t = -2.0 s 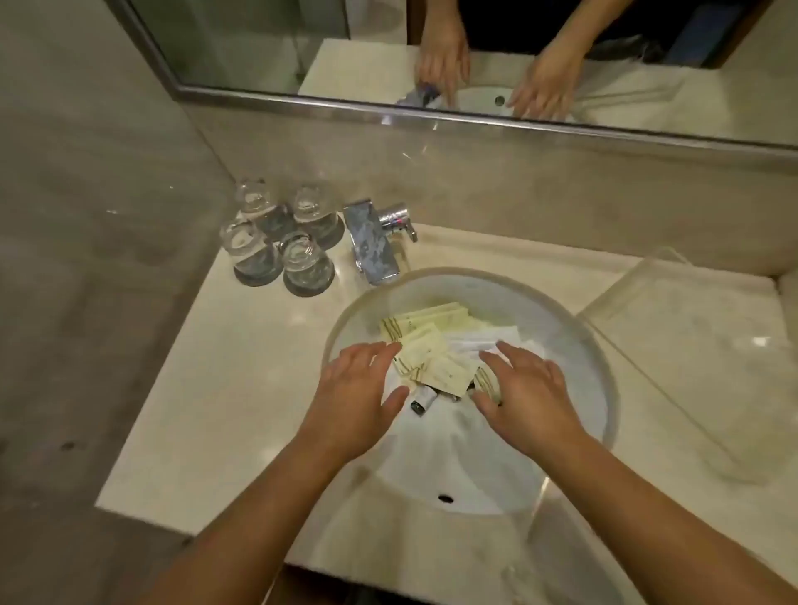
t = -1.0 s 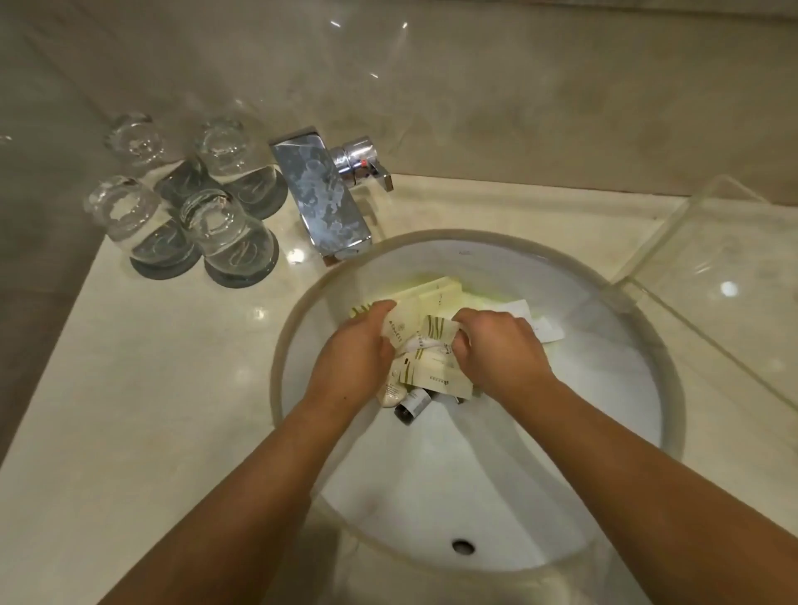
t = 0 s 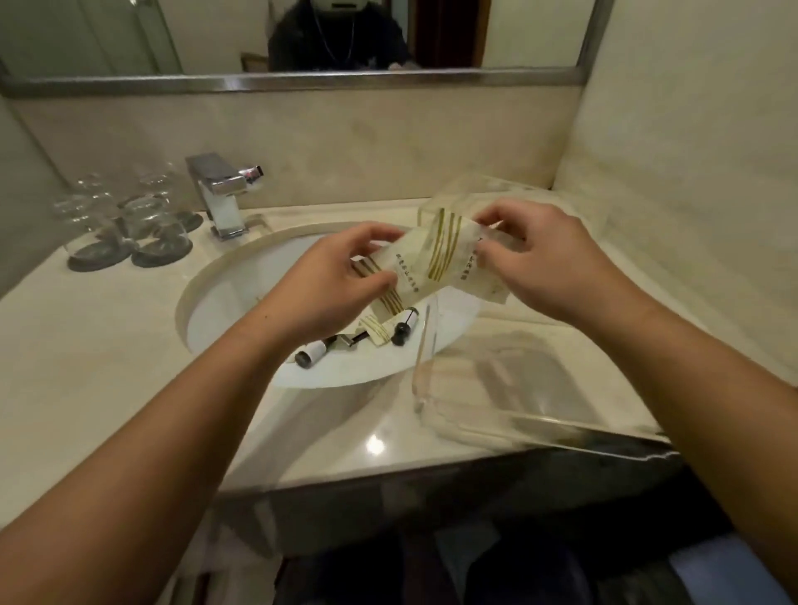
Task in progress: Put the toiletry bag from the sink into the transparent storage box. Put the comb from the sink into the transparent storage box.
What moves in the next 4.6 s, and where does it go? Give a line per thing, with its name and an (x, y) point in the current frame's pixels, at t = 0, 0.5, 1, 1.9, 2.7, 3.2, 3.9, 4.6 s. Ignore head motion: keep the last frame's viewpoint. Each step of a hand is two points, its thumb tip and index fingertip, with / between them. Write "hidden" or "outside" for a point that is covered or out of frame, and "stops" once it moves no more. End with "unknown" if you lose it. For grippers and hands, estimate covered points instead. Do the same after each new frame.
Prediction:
pale striped toiletry sachet: (399, 272) (486, 318) (478, 334) (478, 388) stops
pale striped toiletry sachet: (465, 256) (574, 318) (552, 334) (556, 382) hidden hidden hidden hidden
pale striped toiletry sachet: (330, 330) (330, 330) (330, 330) (330, 330) (330, 330) (330, 330) (337, 330) (332, 303)
left hand: (393, 270)/(410, 234) (478, 295)/(495, 274) (483, 320)/(493, 303) (481, 388)/(495, 359) (394, 302)/(407, 290) (306, 305)/(314, 293) (312, 338)/(335, 312) (304, 301)/(322, 291)
right hand: (480, 235)/(467, 231) (595, 292)/(567, 290) (558, 315)/(554, 281) (535, 392)/(529, 365) (452, 320)/(450, 296) (347, 307)/(348, 289) (381, 325)/(359, 311) (361, 297)/(357, 297)

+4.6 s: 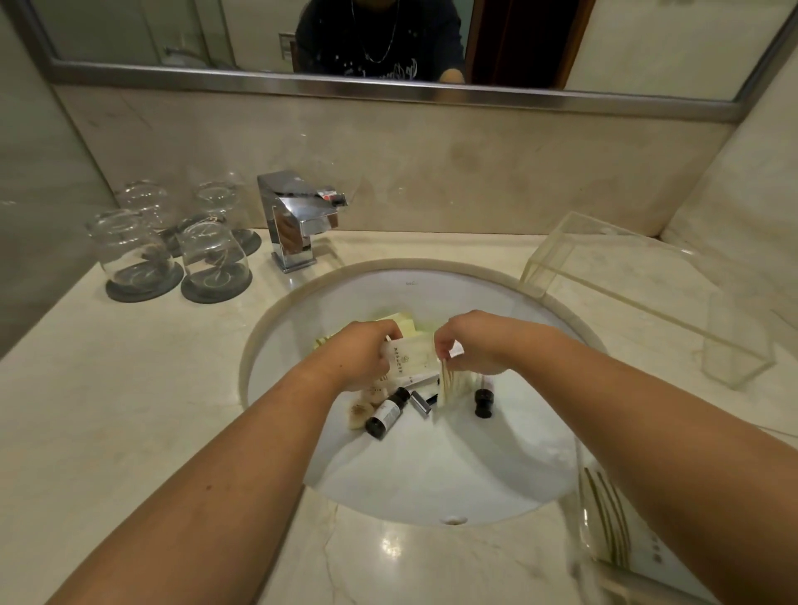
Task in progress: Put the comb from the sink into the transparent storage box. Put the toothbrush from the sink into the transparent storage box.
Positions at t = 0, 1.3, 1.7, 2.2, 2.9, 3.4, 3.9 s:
pale striped toiletry sachet: (409, 359) (658, 468) (640, 519) (639, 529) (630, 526) stops
pale striped toiletry sachet: (456, 380) (757, 497) (733, 550) (709, 546) (716, 552) stops
left hand: (380, 357)/(401, 344) (658, 447)/(685, 427) (651, 484)/(664, 473) (685, 537)/(677, 484) (678, 471)/(680, 438) (424, 315)/(432, 297) (352, 346)/(357, 316)
right hand: (450, 360)/(443, 358) outside/(757, 434) (782, 526)/(715, 481) (769, 581)/(708, 499) (762, 506)/(712, 441) (486, 355)/(472, 323) (408, 350)/(402, 335)

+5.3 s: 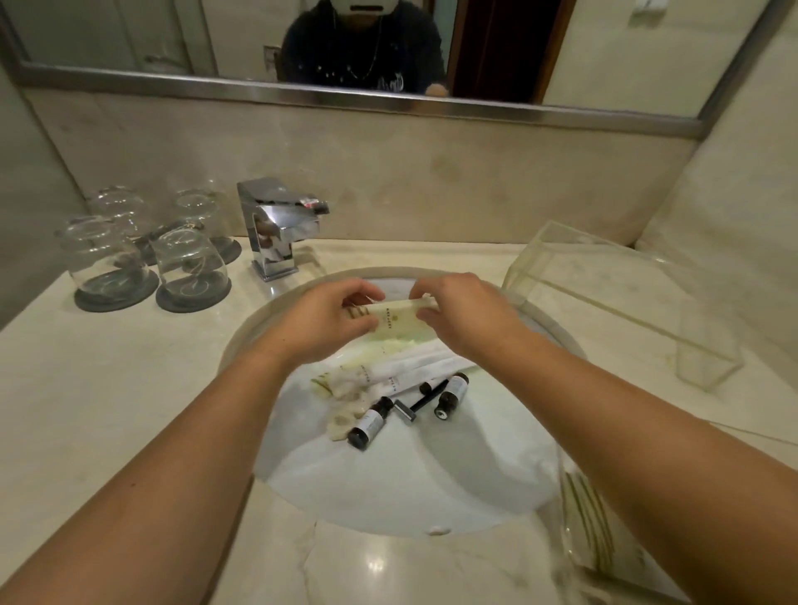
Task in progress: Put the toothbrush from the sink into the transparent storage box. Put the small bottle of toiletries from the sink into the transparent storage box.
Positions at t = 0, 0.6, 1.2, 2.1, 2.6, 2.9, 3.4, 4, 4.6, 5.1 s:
long yellow comb packet: (394, 317) (547, 349) (624, 431) (606, 434) (597, 431) stops
left hand: (380, 320)/(384, 297) (539, 355)/(542, 322) (623, 433)/(629, 411) (612, 446)/(623, 417) (604, 445)/(611, 423) (621, 431)/(624, 409) (528, 355)/(543, 317) (344, 353)/(354, 332) (348, 359)/(355, 343) (366, 380)/(356, 363)
right hand: (419, 308)/(414, 300) (604, 351)/(590, 324) (694, 473)/(673, 415) (675, 476)/(668, 439) (665, 473)/(658, 438) (674, 453)/(662, 424) (583, 382)/(569, 332) (393, 359)/(386, 340) (412, 358)/(381, 357) (416, 380)/(403, 391)

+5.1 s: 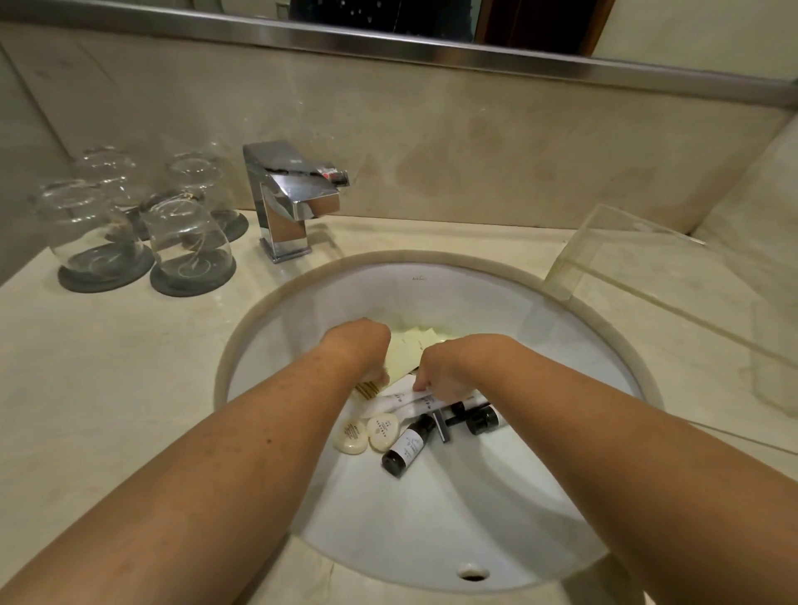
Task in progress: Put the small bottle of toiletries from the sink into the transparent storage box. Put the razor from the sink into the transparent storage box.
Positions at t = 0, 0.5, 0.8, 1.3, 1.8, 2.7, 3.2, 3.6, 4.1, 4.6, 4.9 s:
pale striped toiletry sachet: (683, 586) (683, 586) (683, 586) (683, 586) (683, 586) (683, 586) (683, 586) (683, 586) outside outside outside
long yellow comb packet: (401, 355) (404, 353) (440, 319) (605, 359) (777, 477) (773, 532) (761, 539) (768, 552) (774, 549) stops
left hand: (384, 376)/(373, 356) (385, 367)/(391, 347) (426, 335)/(432, 307) (597, 377)/(613, 324) (707, 441)/(709, 405) (700, 483)/(694, 464) (704, 505)/(701, 478) (725, 530)/(693, 496) outside outside outside
right hand: (442, 381)/(425, 390) (452, 374)/(425, 375) (479, 312)/(468, 284) (626, 361)/(604, 329) outside/(779, 438) outside outside/(790, 511) outside/(790, 516) outside outside outside

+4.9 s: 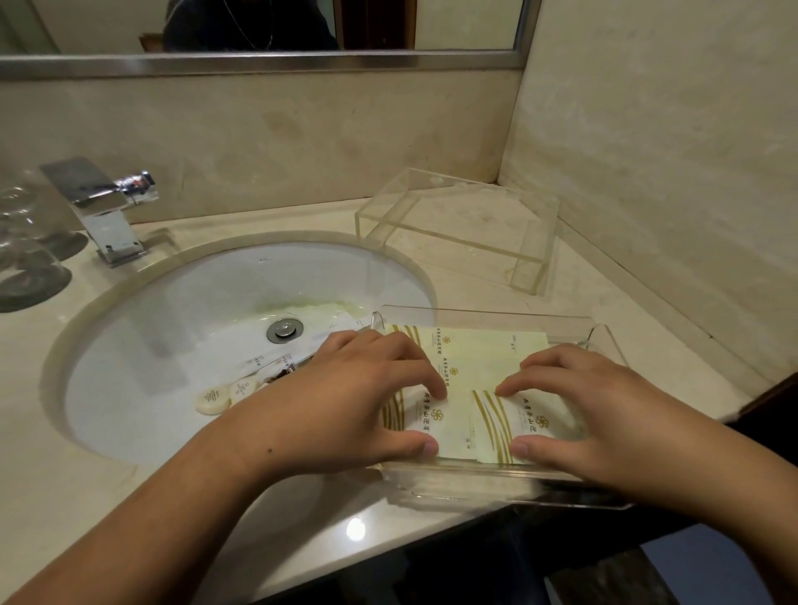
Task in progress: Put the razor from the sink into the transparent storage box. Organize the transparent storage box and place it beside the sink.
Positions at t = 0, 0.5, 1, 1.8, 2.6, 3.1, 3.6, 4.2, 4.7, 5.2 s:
long white toothbrush packet: (262, 364) (262, 364) (262, 364) (262, 364) (253, 350) (253, 346) (242, 313) (277, 231) (424, 220) (464, 229)
long white toothbrush packet: (303, 362) (303, 362) (303, 362) (303, 362) (285, 370) (287, 359) (291, 328) (313, 249) (470, 302) (476, 341)
black razor with silver head: (303, 372) (303, 372) (303, 372) (303, 372) (303, 372) (300, 352) (298, 355) (276, 342) stops
left hand: (447, 448)/(455, 390) (389, 352)/(406, 315) (244, 322)/(256, 302) (249, 369)/(266, 342) (246, 366)/(268, 339) (238, 357)/(258, 346) (223, 326)/(243, 316) (254, 281)/(263, 273) (369, 273)/(382, 244) (389, 290)/(403, 257)
right hand: (510, 455)/(490, 393) (450, 363)/(433, 317) (290, 325)/(284, 305) (302, 354)/(291, 352) (318, 351)/(303, 349) (312, 343)/(301, 342) (297, 304)/(285, 314) (331, 252)/(314, 241) (490, 315)/(470, 298) (448, 343)/(435, 325)

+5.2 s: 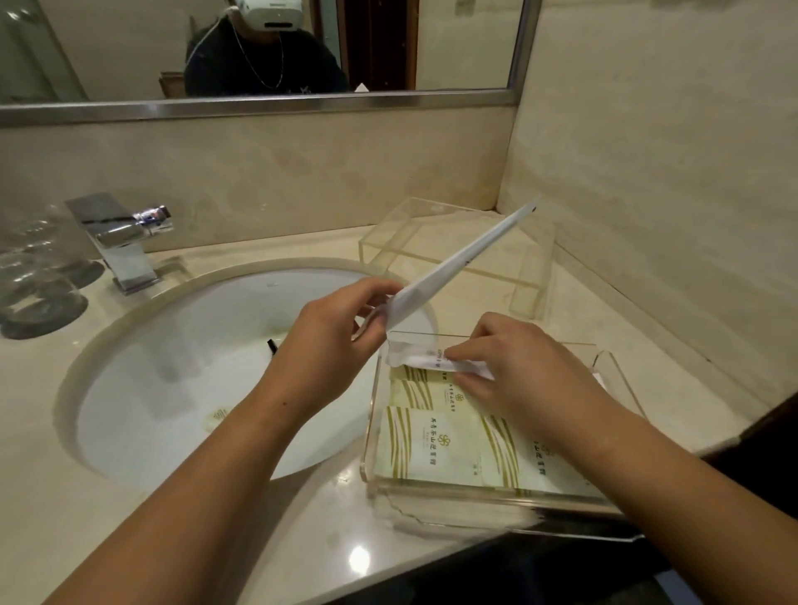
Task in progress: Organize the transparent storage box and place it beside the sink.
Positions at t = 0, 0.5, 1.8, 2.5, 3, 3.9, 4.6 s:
long white toothbrush packet: (459, 262) (489, 301) (503, 394) (489, 394) stops
long white toothbrush packet: (474, 367) (498, 364) stops
left hand: (391, 316)/(403, 285) (399, 339)/(418, 303) (437, 387)/(447, 384) (422, 361)/(434, 342) (255, 333)/(270, 315) (215, 433)/(226, 403) (215, 436)/(222, 411)
right hand: (448, 368)/(435, 350) (549, 339)/(550, 299) (550, 408)/(531, 403) (517, 370)/(492, 353) (307, 340)/(296, 325) (240, 394)/(236, 384) (246, 407)/(246, 392)

